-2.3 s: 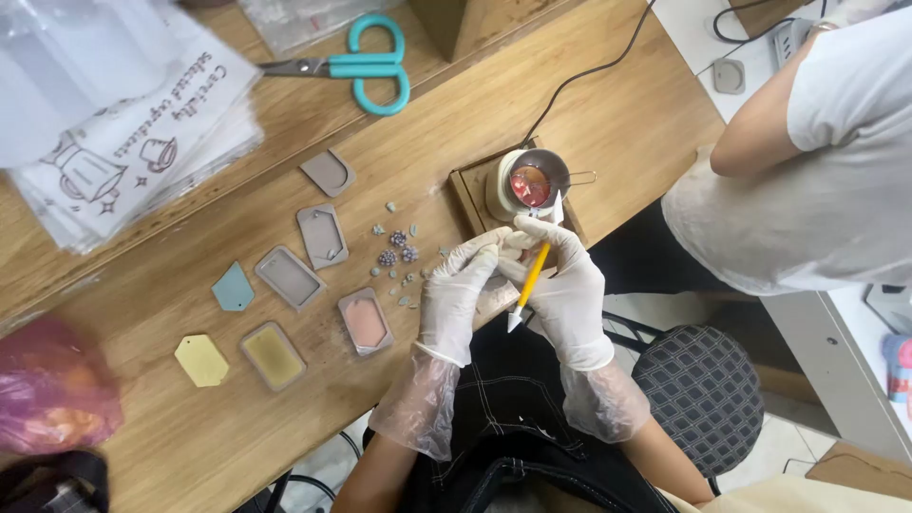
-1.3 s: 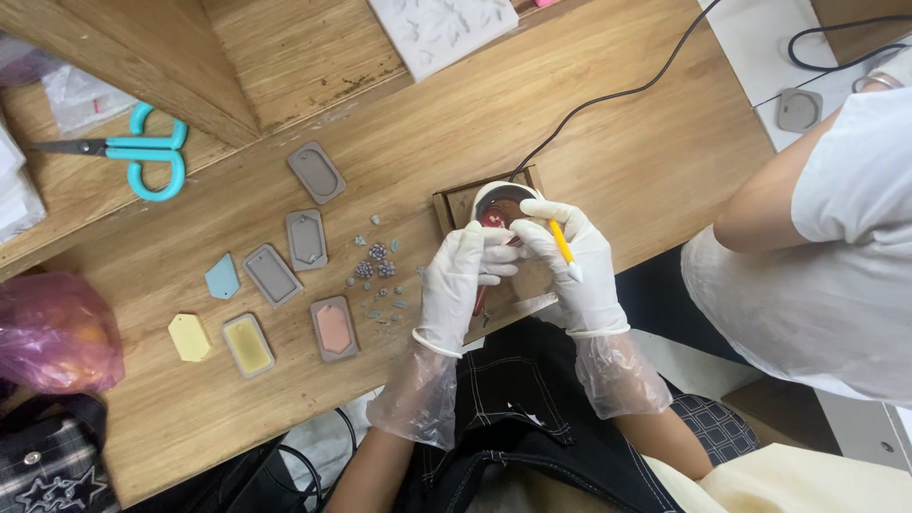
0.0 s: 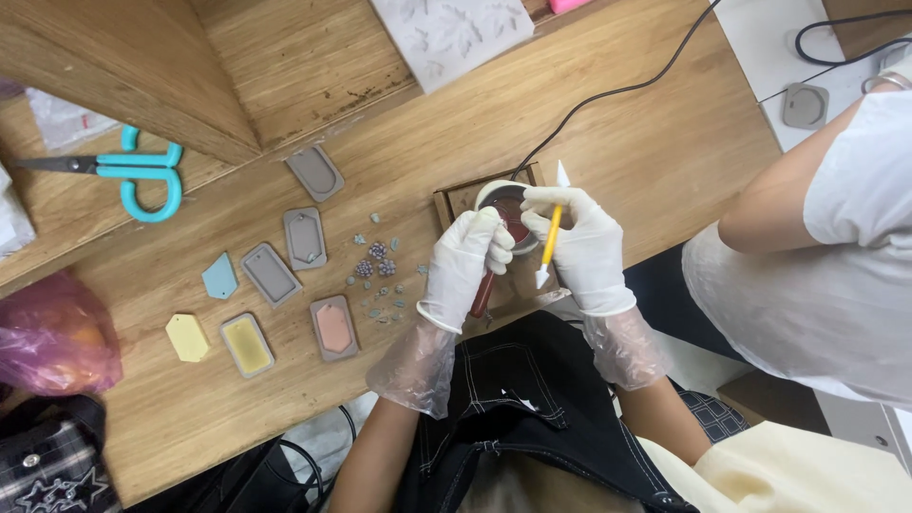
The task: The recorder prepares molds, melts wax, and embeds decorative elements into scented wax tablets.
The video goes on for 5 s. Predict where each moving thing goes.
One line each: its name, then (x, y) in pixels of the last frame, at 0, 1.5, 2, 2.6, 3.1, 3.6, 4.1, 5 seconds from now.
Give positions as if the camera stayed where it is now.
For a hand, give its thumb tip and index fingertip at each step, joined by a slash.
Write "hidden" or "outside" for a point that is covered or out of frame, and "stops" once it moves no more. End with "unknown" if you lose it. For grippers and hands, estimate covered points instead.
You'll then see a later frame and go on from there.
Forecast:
yellow sculpting tool with white tips: (551, 232) (560, 241) (589, 238) (590, 240) (558, 248) (529, 255) (548, 251) (542, 265)
left hand: (489, 216)/(500, 233) (502, 219)/(509, 233) (493, 215)/(504, 235) (503, 206)/(522, 203) (485, 217)/(505, 208) (473, 219)/(489, 209) (459, 222)/(486, 211) (454, 223)/(483, 212)
right hand: (526, 217)/(533, 195) (517, 224)/(525, 217) (536, 219)/(543, 217) (542, 216)/(556, 207) (517, 227)/(531, 208) (497, 230)/(509, 214) (514, 220)/(522, 200) (506, 238)/(505, 221)

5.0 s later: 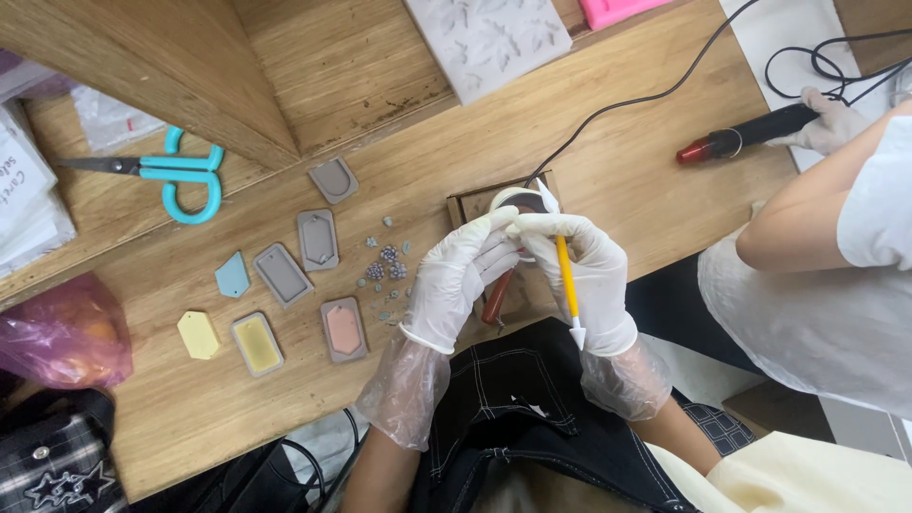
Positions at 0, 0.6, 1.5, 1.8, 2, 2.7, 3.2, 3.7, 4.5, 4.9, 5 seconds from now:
yellow sculpting tool with white tips: (564, 266) (572, 263) (531, 260) (532, 260) (559, 261) (606, 277) (616, 274) (620, 267) (619, 267) (622, 261) (624, 259)
left hand: (477, 222)/(505, 213) (461, 222)/(496, 199) (468, 227)/(501, 205) (463, 232)/(496, 214) (465, 229)/(498, 214) (495, 241)/(509, 218) (509, 247)/(514, 219) (510, 246)/(512, 222) (509, 255)/(513, 224) stops
right hand: (529, 239)/(529, 222) (537, 233)/(533, 217) (501, 234)/(518, 218) (496, 243)/(516, 218) (524, 229)/(535, 208) (548, 242)/(548, 235) (553, 239)/(552, 239) stops

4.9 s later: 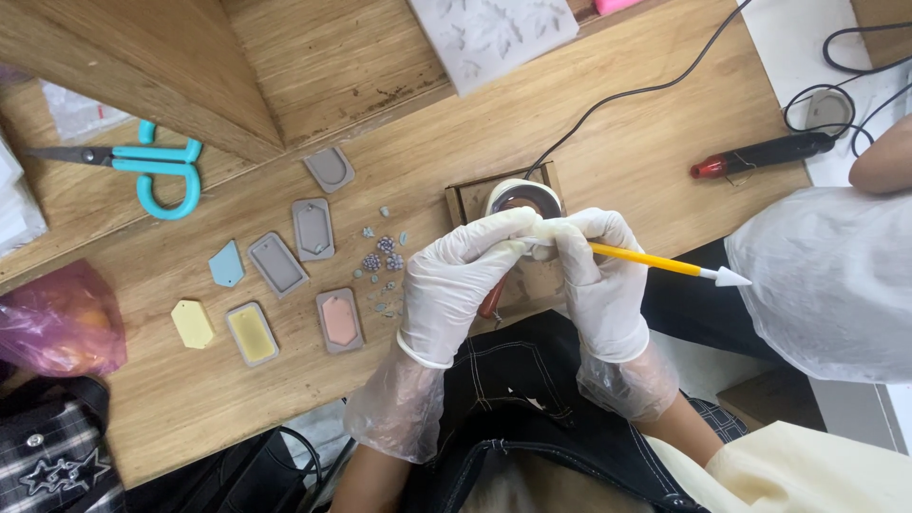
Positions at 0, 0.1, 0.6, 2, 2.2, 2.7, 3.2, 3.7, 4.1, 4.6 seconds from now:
yellow sculpting tool with white tips: (633, 256) (635, 255) (644, 252) (636, 262) (635, 262) (631, 267) (633, 259) (633, 249) (609, 232) (602, 226)
left hand: (521, 247)/(522, 218) (523, 248)/(524, 218) (519, 259)/(524, 220) (520, 254)/(521, 226) (521, 254)/(522, 225) (521, 255)/(521, 226) (523, 264)/(525, 225) (540, 253)/(547, 223) (532, 232)/(542, 212) (532, 234)/(541, 215)

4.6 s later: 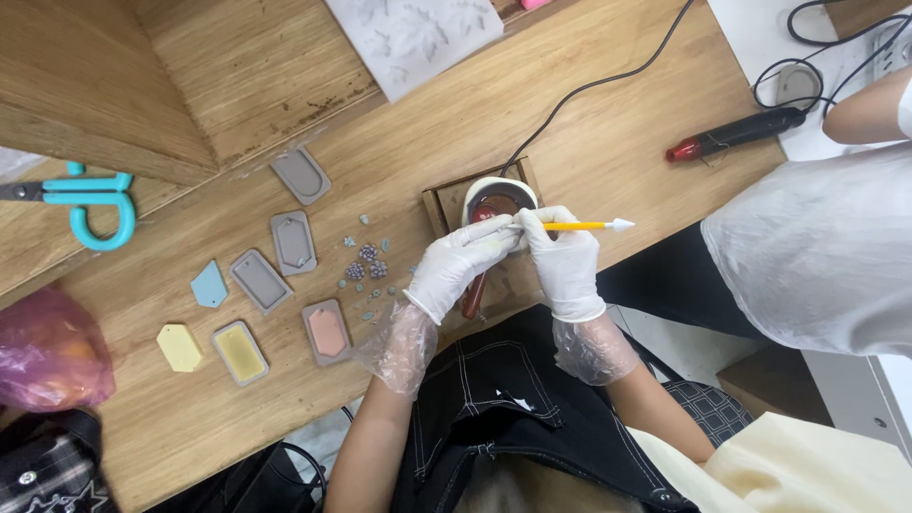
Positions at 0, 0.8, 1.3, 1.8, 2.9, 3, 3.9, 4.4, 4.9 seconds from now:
yellow sculpting tool with white tips: (570, 227) (577, 229) (570, 230) (567, 231) (564, 254) (554, 271) (449, 405) (414, 399) (418, 298)
left hand: (501, 238)/(511, 219) (496, 222)/(508, 215) (494, 221)/(504, 215) (494, 222)/(501, 215) (387, 297)/(391, 284) (366, 298)/(369, 286) (300, 236)/(298, 222) (307, 219)/(290, 205) (293, 223)/(273, 212)
right hand: (523, 217)/(523, 218) (527, 214)/(527, 214) (522, 214)/(525, 213) (526, 214)/(531, 215) (523, 230)/(529, 234) (512, 245)/(517, 248) (431, 365)/(439, 365) (399, 363)/(405, 360) (408, 309)/(424, 328)

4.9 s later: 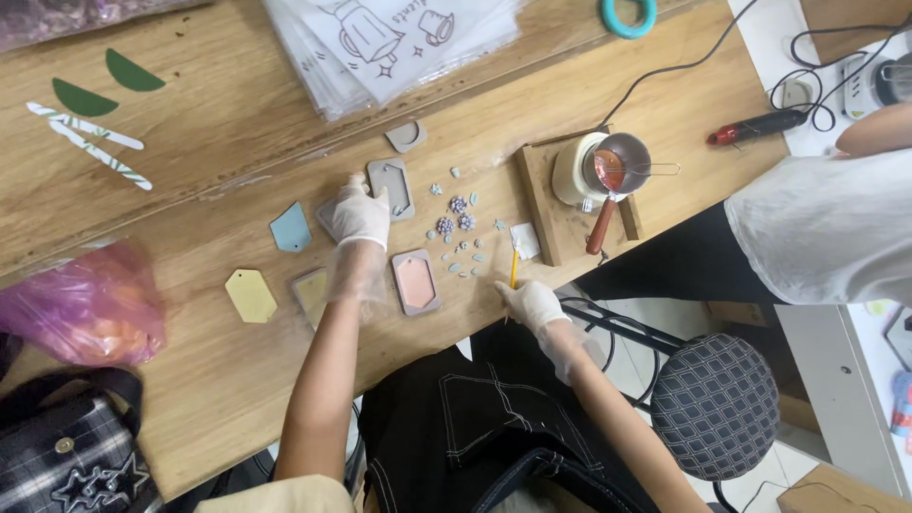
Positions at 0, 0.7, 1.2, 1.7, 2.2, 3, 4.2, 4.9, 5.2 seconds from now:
yellow sculpting tool with white tips: (514, 271) (509, 251) stops
small metal saucepan with wooden handle: (620, 164) (620, 164) (620, 164) (613, 171) (609, 172) (593, 179) (588, 170) (607, 175) (618, 171)
metal stirring spoon with wire handle: (657, 170) (657, 170) (657, 170) (638, 157) (638, 156) (636, 160) (617, 166) (628, 165) (633, 169)
left hand: (384, 190)/(362, 176) (399, 277)/(386, 286) (436, 276)/(407, 267) (610, 224)/(600, 224) (598, 227)/(596, 229) (595, 236)/(589, 232) (597, 223)/(586, 225) (603, 231)/(599, 231) (605, 226)/(604, 227)
right hand: (497, 283)/(507, 304) (510, 276)/(526, 280) (673, 187)/(680, 186) (654, 155)/(650, 148) (659, 149)/(646, 156) (650, 155)/(652, 154) (636, 147)/(637, 154) (654, 152)/(642, 160) (646, 162)/(643, 166)

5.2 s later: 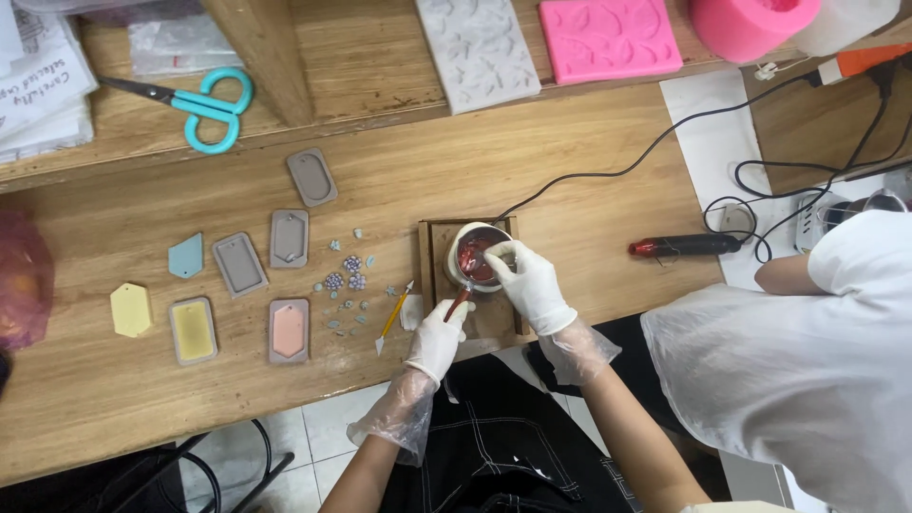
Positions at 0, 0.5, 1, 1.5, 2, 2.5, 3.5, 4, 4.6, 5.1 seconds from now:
metal stirring spoon with wire handle: (484, 256) (498, 237) (477, 258) (493, 256) (473, 247) (475, 265) (473, 259) (484, 242) (478, 249) (485, 262)
left hand: (464, 307)/(470, 308) (455, 300)/(460, 303) (455, 303)/(460, 305) stops

